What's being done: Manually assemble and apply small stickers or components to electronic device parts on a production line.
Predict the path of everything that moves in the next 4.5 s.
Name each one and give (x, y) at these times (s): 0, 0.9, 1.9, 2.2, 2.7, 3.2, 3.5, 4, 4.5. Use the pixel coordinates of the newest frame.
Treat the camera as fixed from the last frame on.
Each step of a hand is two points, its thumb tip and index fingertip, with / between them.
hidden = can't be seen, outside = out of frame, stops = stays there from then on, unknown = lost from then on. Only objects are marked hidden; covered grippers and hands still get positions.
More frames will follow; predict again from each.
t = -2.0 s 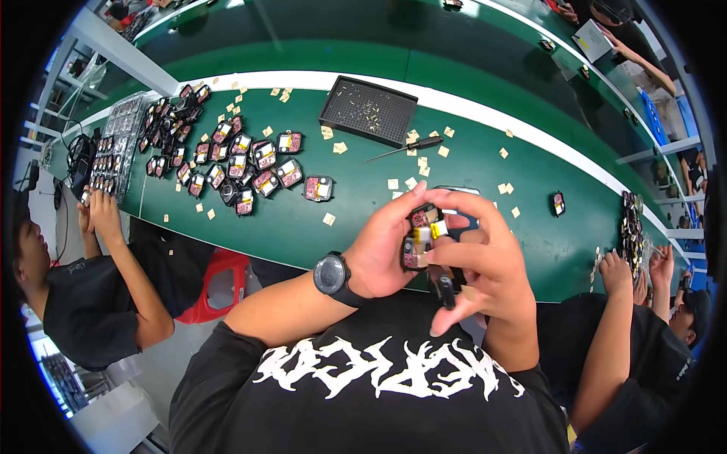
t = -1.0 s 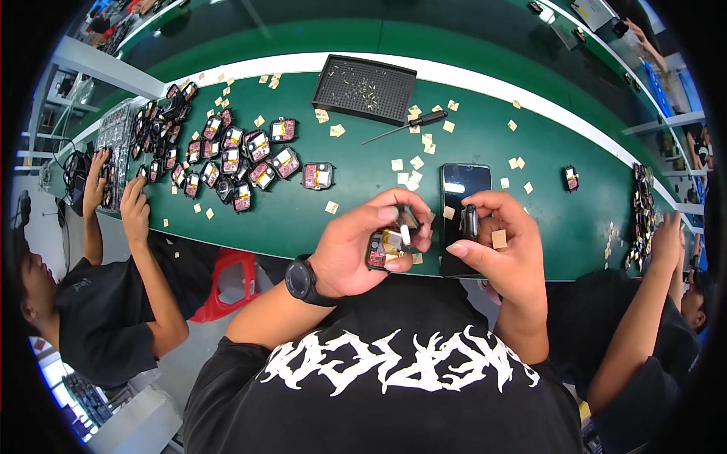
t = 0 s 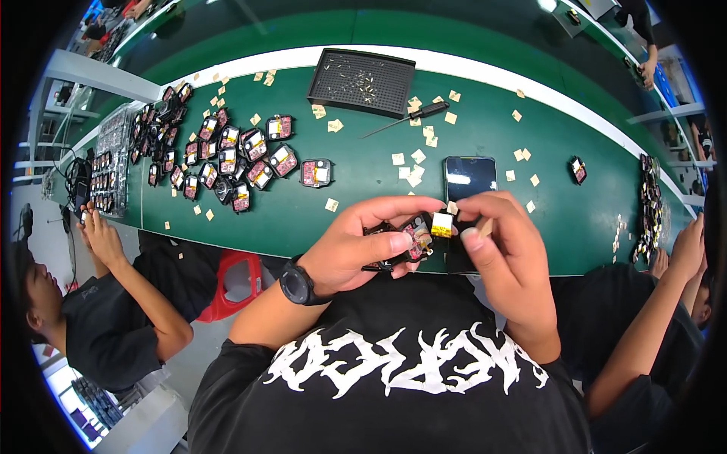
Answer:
black smartwatch case with red circuit board and battery: (420, 234) (387, 227) (392, 233) (395, 228) (402, 230) (399, 241) (396, 241) (387, 244) (394, 252)
black smartwatch case with red circuit board and battery: (382, 247) (357, 245) (363, 249) (363, 240) (374, 249) (366, 258) (370, 256) (356, 259) (348, 274)
left hand: (403, 234)/(434, 205) (382, 245)/(392, 193) (395, 246)/(406, 206) (393, 241)/(406, 210) (399, 247)/(414, 205) (392, 256)/(415, 220) (394, 254)/(406, 224) (384, 257)/(392, 228) (374, 261)/(401, 225)
right hand: (464, 236)/(464, 206) (420, 245)/(428, 233) (414, 243)/(415, 222) (418, 238)/(418, 226) (414, 235)/(414, 227) (406, 243)/(412, 236) (408, 238)/(410, 236) (408, 245)/(409, 245) (414, 267)/(406, 245)

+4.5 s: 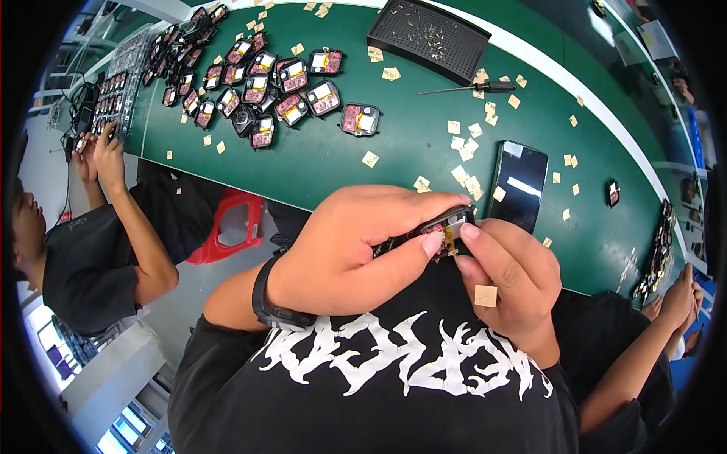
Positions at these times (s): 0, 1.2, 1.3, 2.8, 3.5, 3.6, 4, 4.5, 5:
black smartwatch case with red circuit board and battery: (389, 246) (325, 153) (336, 171) (440, 195) (431, 202) (434, 203) (436, 200) (444, 199) (445, 202)
left hand: (424, 237)/(461, 202) (271, 73)/(316, 100) (309, 87)/(353, 121) (436, 204)/(447, 178) (435, 210)/(445, 186) (436, 209)/(446, 183) (430, 209)/(442, 188) (435, 208)/(447, 194) (438, 220)/(450, 198)
right hand: (459, 251)/(465, 226) (452, 244)/(459, 209) (441, 244)/(447, 208) (466, 232)/(479, 221) (464, 230)/(487, 226) (473, 229)/(497, 224) (457, 226)/(460, 215) (462, 216)/(466, 206) (453, 221)/(461, 212)

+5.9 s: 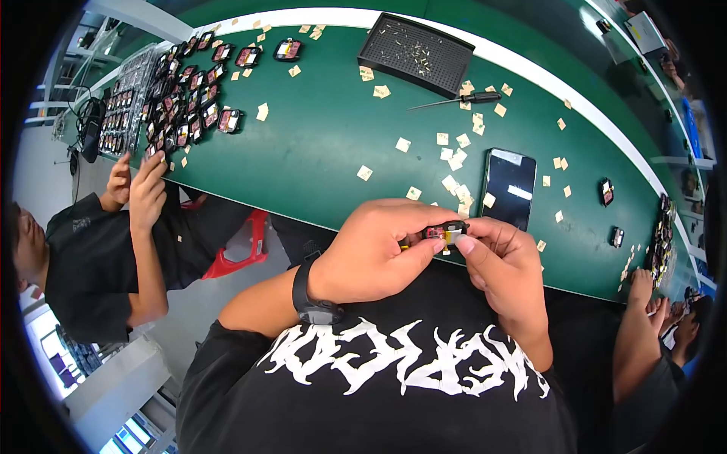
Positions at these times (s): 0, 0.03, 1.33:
black smartwatch case with red circuit board and battery: (444, 232) (446, 231) (267, 121)
left hand: (434, 244)/(457, 214) (434, 244)/(458, 214) (265, 129)/(261, 112)
right hand: (464, 236)/(453, 228) (465, 239)/(452, 229) (535, 222)/(536, 207)

